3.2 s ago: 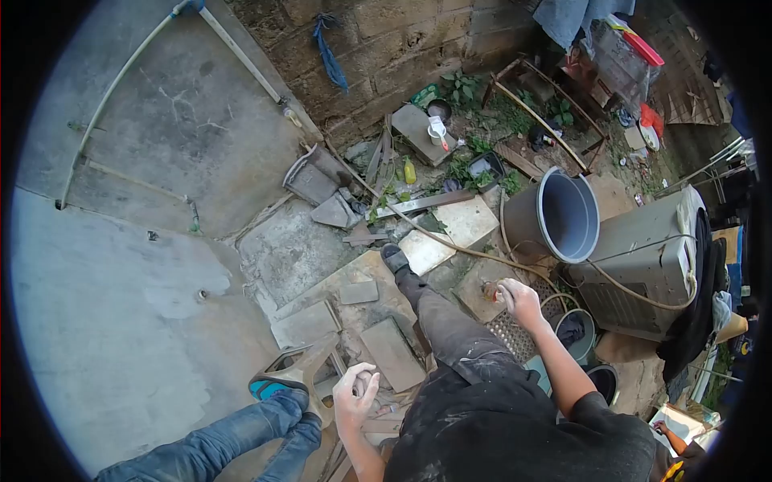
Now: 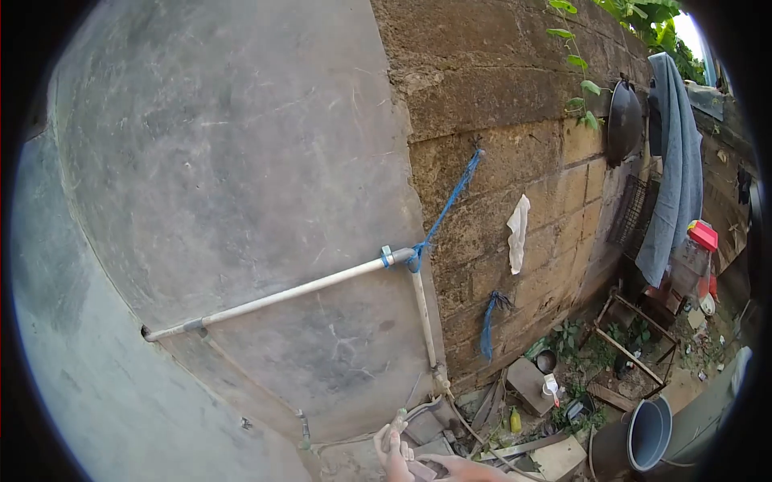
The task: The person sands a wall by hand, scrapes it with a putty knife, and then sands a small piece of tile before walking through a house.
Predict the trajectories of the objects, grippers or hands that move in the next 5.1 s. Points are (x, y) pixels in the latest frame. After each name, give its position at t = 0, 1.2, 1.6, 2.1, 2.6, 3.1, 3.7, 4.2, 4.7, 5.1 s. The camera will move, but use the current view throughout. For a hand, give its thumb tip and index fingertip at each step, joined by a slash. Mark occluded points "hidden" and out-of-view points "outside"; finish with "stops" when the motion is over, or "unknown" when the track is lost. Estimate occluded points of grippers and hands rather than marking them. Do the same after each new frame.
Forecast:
putty knife with green and gray handle: (402, 413) (391, 426) (398, 430) (375, 443) (382, 453) outside outside (489, 473) (455, 445) (452, 408)
piece of sandpaper: (421, 470) outside outside outside outside (436, 481) outside outside (383, 462) (416, 451)
left hand: (393, 433)/(390, 427) (378, 446)/(381, 441) (383, 448)/(387, 444) (363, 462)/(367, 455) (372, 469)/(374, 468) outside/(428, 481) outside outside/(412, 478) (388, 448)/(388, 446) (423, 441)/(424, 439)
right hand: (429, 477)/(423, 458) outside outside outside outside (443, 475)/outside outside (492, 480)/(492, 470) (455, 451)/(459, 441) (454, 409)/(458, 405)

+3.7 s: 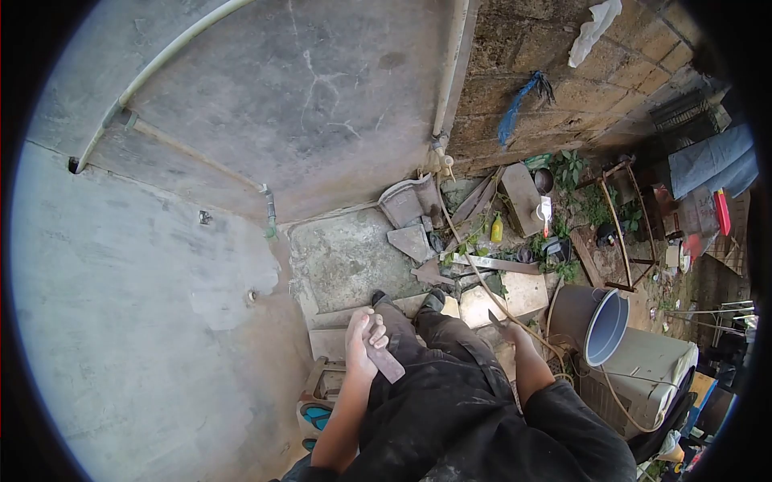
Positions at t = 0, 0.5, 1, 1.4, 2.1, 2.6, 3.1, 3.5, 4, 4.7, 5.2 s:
putty knife with green and gray handle: (501, 327) (475, 294) (443, 244) (447, 196) (438, 172) (386, 214) (378, 214) (380, 214) (383, 207) (344, 187) (358, 168)
piece of sandpaper: (385, 363) (381, 320) (361, 259) (397, 242) (408, 219) (396, 227) (389, 222) (391, 209) (397, 201) (424, 182) (413, 158)
left hand: (365, 317)/(371, 311) (396, 303)/(399, 293) (367, 238)/(368, 234) (406, 230)/(407, 227) (416, 218)/(417, 215) (387, 208)/(394, 205) (379, 211)/(387, 198) (381, 210)/(388, 197) (384, 203)/(395, 196) (358, 182)/(362, 169) (368, 162)/(369, 137)
right hand: (497, 326)/(502, 334) (476, 305)/(478, 291) (443, 252)/(448, 240) (448, 197)/(455, 193) (449, 173)/(451, 171) (393, 216)/(392, 209) (396, 211)/(394, 206) (393, 218)/(392, 206) (401, 208)/(403, 204) (427, 185)/(428, 180) (399, 164)/(413, 155)

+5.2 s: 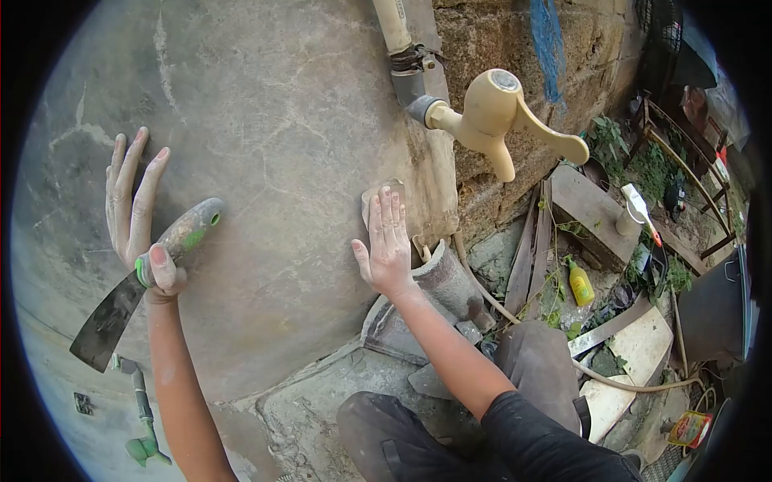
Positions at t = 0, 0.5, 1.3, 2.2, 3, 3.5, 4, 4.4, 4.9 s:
putty knife with green and gray handle: (146, 272) (153, 266) (155, 264) (148, 267) (140, 274) (142, 275) (264, 334) (317, 339) (325, 323)
piece of sandpaper: (381, 202) (377, 183) (383, 140) (375, 212) (347, 165) (303, 75) (329, 278) (331, 313) (334, 318)
left hand: (161, 233)/(162, 146) (167, 232)/(165, 147) (173, 235)/(169, 146) (164, 228)/(164, 146) (159, 225)/(165, 153) (151, 233)/(137, 163) (273, 334)/(289, 331) (335, 338)/(338, 327) (338, 332)/(353, 331)
right hand: (354, 235)/(376, 193) (344, 221)/(377, 169) (340, 197)/(382, 143) (342, 246)/(372, 197) (317, 208)/(343, 144) (302, 148)/(291, 86) (355, 295)/(337, 271) (363, 342)/(346, 322) (360, 351)/(337, 333)

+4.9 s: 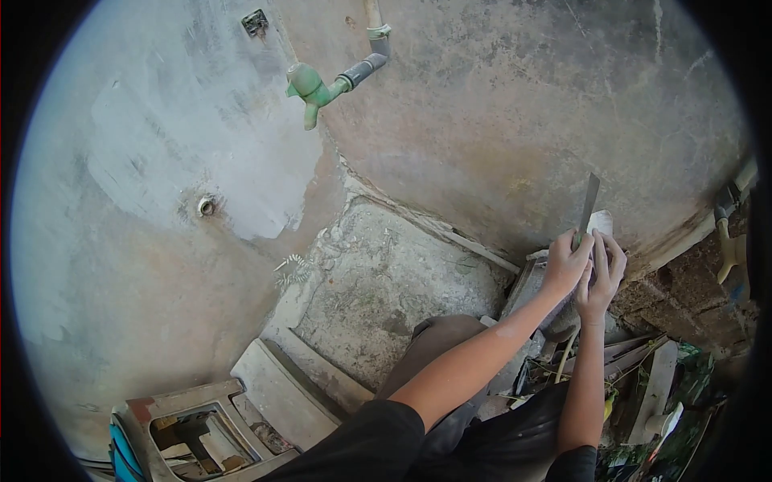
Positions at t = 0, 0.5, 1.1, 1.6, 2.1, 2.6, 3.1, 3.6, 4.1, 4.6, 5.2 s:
putty knife with green and gray handle: (584, 221) (588, 225) (589, 233) (574, 228) (524, 199) (529, 199) (523, 195) (586, 225) (593, 231) (587, 225) (584, 236)
piece of sandpaper: (601, 225) (602, 228) (605, 232) (595, 227) (548, 203) (551, 207) (546, 203) (595, 245) (604, 248) (596, 241) (596, 246)
left hand: (587, 234)/(586, 246) (596, 241)/(585, 242) (601, 243)/(584, 235) (588, 228)/(585, 231) (543, 196)/(539, 198) (548, 199)/(542, 202) (541, 195)/(537, 199) (585, 240)/(576, 234) (597, 247)/(588, 245) (589, 240)/(580, 236) (592, 250)/(584, 245)
right hand: (588, 259)/(599, 234) (589, 264)/(599, 236) (596, 265)/(605, 243) (596, 268)/(604, 249) (587, 271)/(591, 255) (554, 282)/(564, 254) (546, 280)/(549, 255) (576, 267)/(577, 257) (559, 293)/(566, 270) (574, 278)/(570, 269) (607, 250)/(605, 247)

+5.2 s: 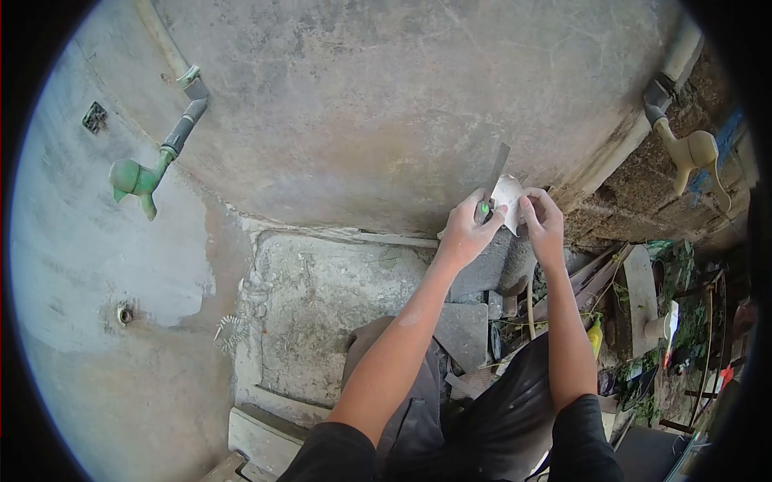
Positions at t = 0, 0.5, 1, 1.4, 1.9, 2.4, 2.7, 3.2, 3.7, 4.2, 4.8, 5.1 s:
putty knife with green and gray handle: (489, 196) (470, 201) (465, 202) (473, 257) hidden hidden hidden hidden hidden hidden hidden hidden
piece of sandpaper: (508, 201) (503, 205) (501, 204) (510, 272) hidden hidden hidden hidden hidden hidden hidden hidden
left hand: (503, 209)/(493, 206) (491, 200)/(487, 207) (485, 204)/(481, 209) (493, 274)/(477, 263) unknown
right hand: (524, 199)/(520, 196) (514, 208)/(513, 204) (528, 197)/(517, 211) (533, 270)/(525, 272) unknown

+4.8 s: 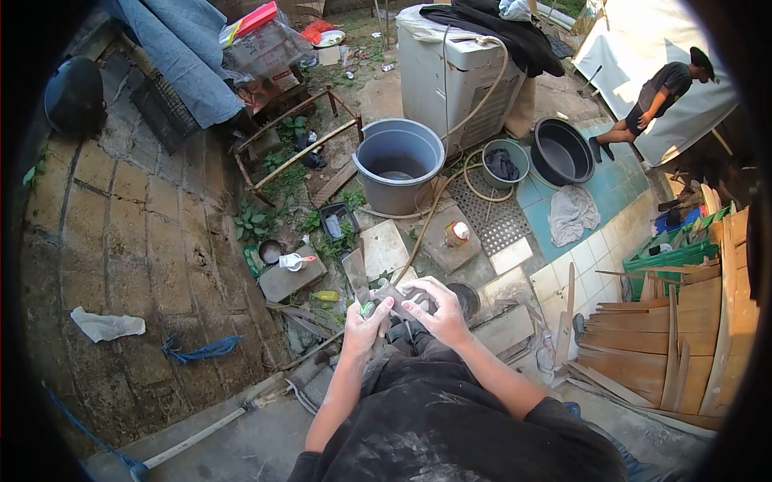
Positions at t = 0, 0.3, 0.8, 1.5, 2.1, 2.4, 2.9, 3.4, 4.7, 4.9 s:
putty knife with green and gray handle: (363, 300) (370, 304) (425, 292) (423, 227) (390, 163) (390, 152) (442, 142) (482, 151) (379, 153) (384, 150)
piece of sandpaper: (391, 300) (397, 303) (454, 304) (451, 248) (415, 170) (416, 157) (476, 138) (502, 149) (395, 149) (400, 147)
left hand: (391, 301)/(389, 304) (398, 307)/(396, 314) (451, 305)/(448, 304) (448, 242)/(443, 235) (413, 175)/(410, 172) (415, 160)/(410, 156) (467, 148)/(464, 148) (505, 154)/(498, 151) (404, 152)/(396, 152) (408, 149)/(401, 150)
right hand: (406, 305)/(408, 287) (408, 307)/(411, 298) (468, 306)/(467, 297) (468, 236)/(468, 229) (427, 166)/(427, 167) (431, 161)/(432, 159) (484, 133)/(480, 129) (503, 143)/(493, 143) (507, 136)/(505, 135) (508, 143)/(505, 141)

